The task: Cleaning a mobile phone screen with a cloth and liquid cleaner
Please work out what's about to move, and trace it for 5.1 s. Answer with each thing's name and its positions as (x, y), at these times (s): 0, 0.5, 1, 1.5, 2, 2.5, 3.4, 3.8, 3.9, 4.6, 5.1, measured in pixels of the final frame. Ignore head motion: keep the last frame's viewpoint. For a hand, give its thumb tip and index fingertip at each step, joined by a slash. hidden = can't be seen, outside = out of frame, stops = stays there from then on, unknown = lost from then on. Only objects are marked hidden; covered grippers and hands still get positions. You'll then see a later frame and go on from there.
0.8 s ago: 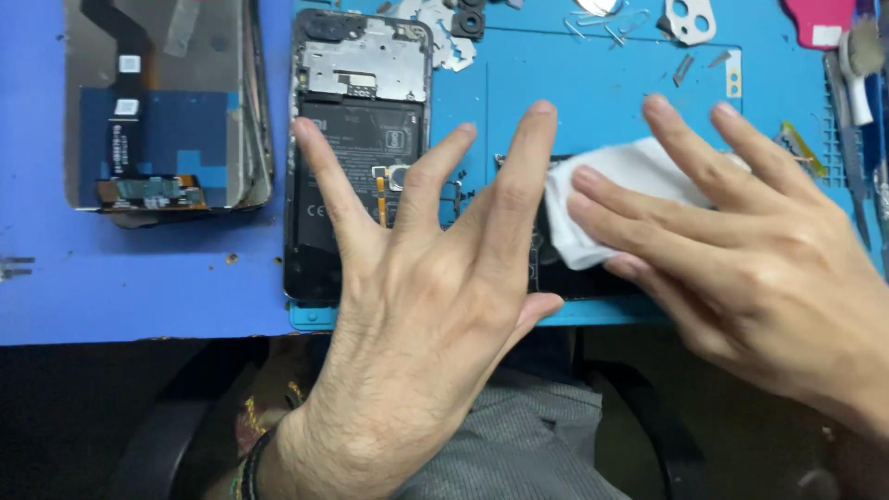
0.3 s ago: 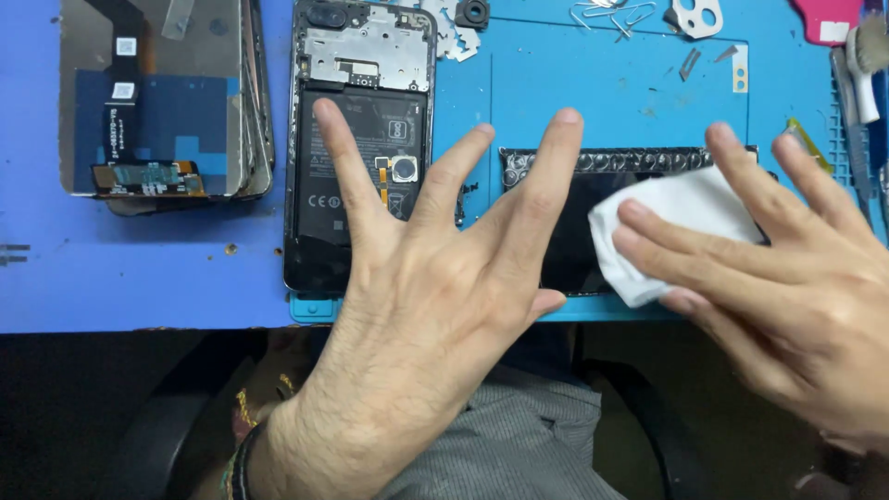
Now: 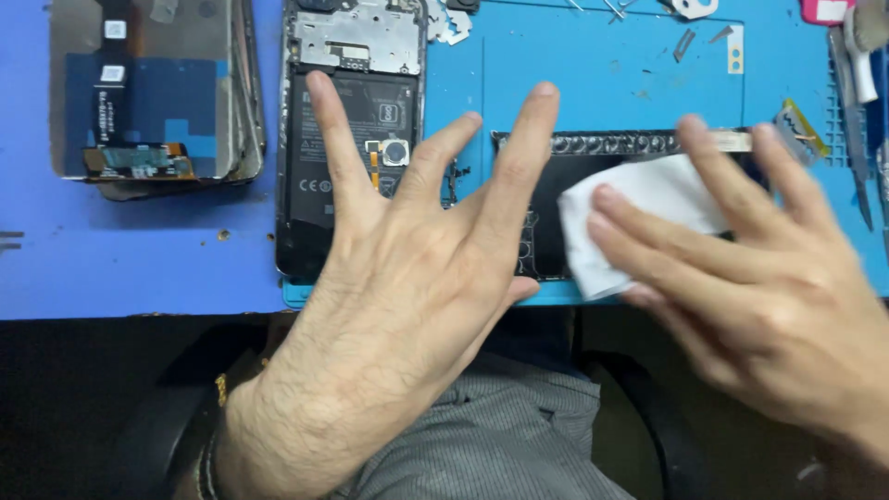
white cleaning cloth: (642, 222) (656, 258) (682, 262) (664, 263) (645, 262) (604, 264) (631, 266) (632, 250) (620, 227) (608, 218) (625, 254)
black phone screen panel: (646, 214) (652, 215) (659, 211) (666, 207) (668, 206) (666, 202) (651, 197) (645, 201) (644, 203) (651, 200) (654, 205)
left hand: (533, 293)/(541, 111) (537, 282)/(539, 85) (536, 290)/(546, 90) (556, 300)/(550, 63) (553, 305)/(560, 70) (548, 302)/(562, 66) (554, 300)/(539, 37) (581, 278)/(565, 62) (567, 287)/(560, 66) (562, 292)/(555, 60) (567, 295)/(548, 56)
right hand: (629, 304)/(586, 236) (651, 323)/(600, 265) (675, 322)/(624, 263) (681, 329)/(628, 266) (657, 326)/(608, 266) (620, 320)/(565, 259) (658, 327)/(595, 269) (650, 309)/(589, 247) (639, 283)/(579, 228) (614, 276)/(553, 223) (656, 307)/(588, 246)

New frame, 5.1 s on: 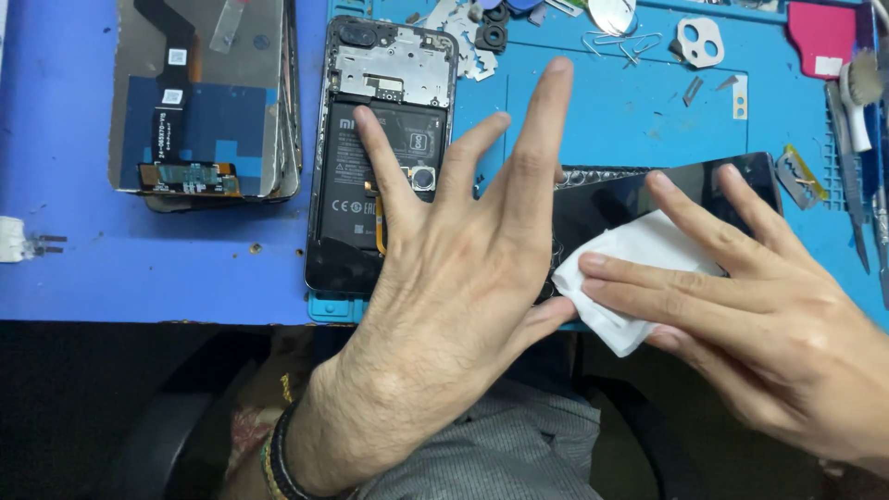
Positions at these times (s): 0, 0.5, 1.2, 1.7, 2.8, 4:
white cleaning cloth: (633, 278) (616, 259) (616, 230) (695, 220) (670, 219) (662, 220)
black phone screen panel: (663, 233) (666, 235) (678, 231) stops
left hand: (575, 316)/(571, 97) (575, 307)/(601, 81) (578, 317)/(599, 95) (581, 327)/(573, 100) (591, 275)/(590, 277) (609, 310)/(581, 269)
right hand: (663, 330)/(599, 269) (632, 314)/(575, 260) (623, 290)/(575, 224) (696, 270)/(650, 204) (665, 265)/(622, 207) (654, 268)/(608, 209)

